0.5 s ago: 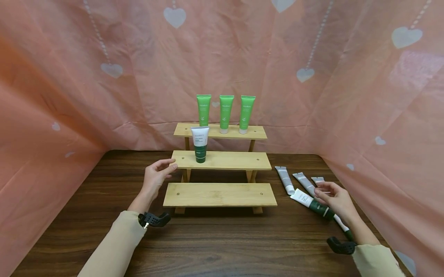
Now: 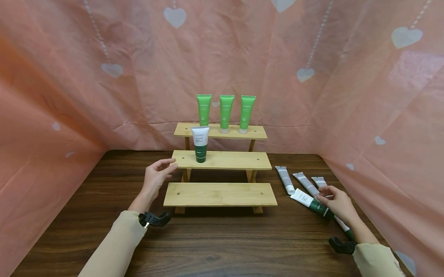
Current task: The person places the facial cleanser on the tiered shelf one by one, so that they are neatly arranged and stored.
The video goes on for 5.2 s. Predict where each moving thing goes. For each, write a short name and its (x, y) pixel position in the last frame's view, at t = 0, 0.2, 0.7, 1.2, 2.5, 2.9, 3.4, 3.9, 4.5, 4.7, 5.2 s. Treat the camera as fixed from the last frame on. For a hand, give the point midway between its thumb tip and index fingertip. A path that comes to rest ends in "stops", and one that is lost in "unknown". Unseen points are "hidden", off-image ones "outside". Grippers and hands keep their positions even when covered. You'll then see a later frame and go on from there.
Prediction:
white and dark green cleanser tube: (312, 203) (312, 203) (311, 203) (311, 207) (304, 191) (302, 184) (298, 175) (289, 167) (271, 161) (265, 160) (252, 157)
right hand: (321, 193) (320, 196) (318, 203) (317, 208) (310, 191) (308, 185) (305, 177) (297, 168) (278, 163) (272, 161) (259, 158)

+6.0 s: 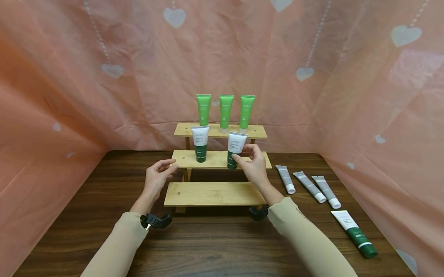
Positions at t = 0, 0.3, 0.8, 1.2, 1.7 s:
white and dark green cleanser tube: (234, 152) (230, 148) (227, 145) stops
right hand: (242, 152) (237, 148) (234, 145) stops

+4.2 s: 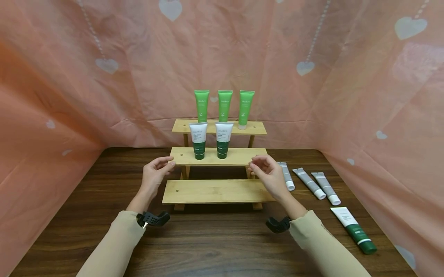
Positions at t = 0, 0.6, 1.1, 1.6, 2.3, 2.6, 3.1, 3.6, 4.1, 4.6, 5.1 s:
white and dark green cleanser tube: (351, 227) (351, 227) (351, 227) (351, 227) (351, 227) (351, 227) (351, 227) (349, 224) (347, 222) (337, 210) (321, 195)
right hand: (256, 162) (275, 172) (304, 181) (333, 185) (349, 203) (356, 210) (358, 221) unknown

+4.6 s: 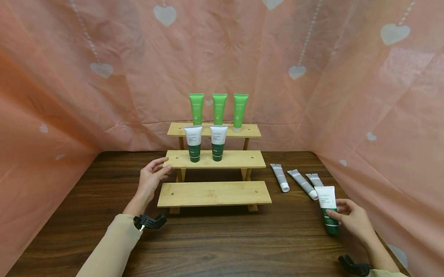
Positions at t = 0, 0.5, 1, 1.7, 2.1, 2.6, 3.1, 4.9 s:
white and dark green cleanser tube: (330, 209) (314, 195) (295, 179) (271, 159) (259, 150) (247, 145) (243, 144) (243, 144)
right hand: (334, 206) (320, 193) (304, 178) (279, 158) (267, 148) (255, 141) (251, 141) (278, 162)

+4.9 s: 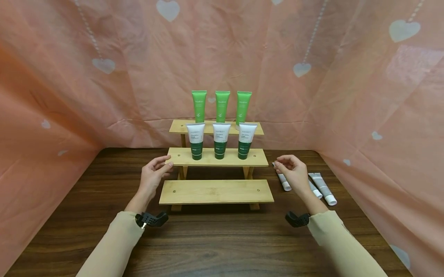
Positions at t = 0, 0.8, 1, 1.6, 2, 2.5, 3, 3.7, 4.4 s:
gray cleanser tube with white cap: (282, 178) (282, 178) (282, 178) (283, 175) (281, 175) (281, 173) (286, 171) (290, 167) (290, 166)
right hand: (280, 161) (291, 169) (291, 170) (287, 176) (286, 178) (289, 177) (292, 174) (294, 170) (293, 168)

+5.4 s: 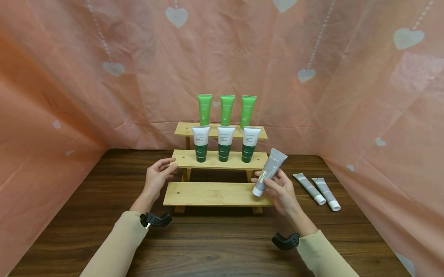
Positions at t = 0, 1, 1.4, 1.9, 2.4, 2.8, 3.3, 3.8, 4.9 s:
gray cleanser tube with white cap: (268, 172) (213, 175) (203, 176) (200, 179) stops
right hand: (269, 171) (215, 173) (205, 173) (202, 177) (210, 180) (228, 183) (256, 181) (281, 183) (308, 179)

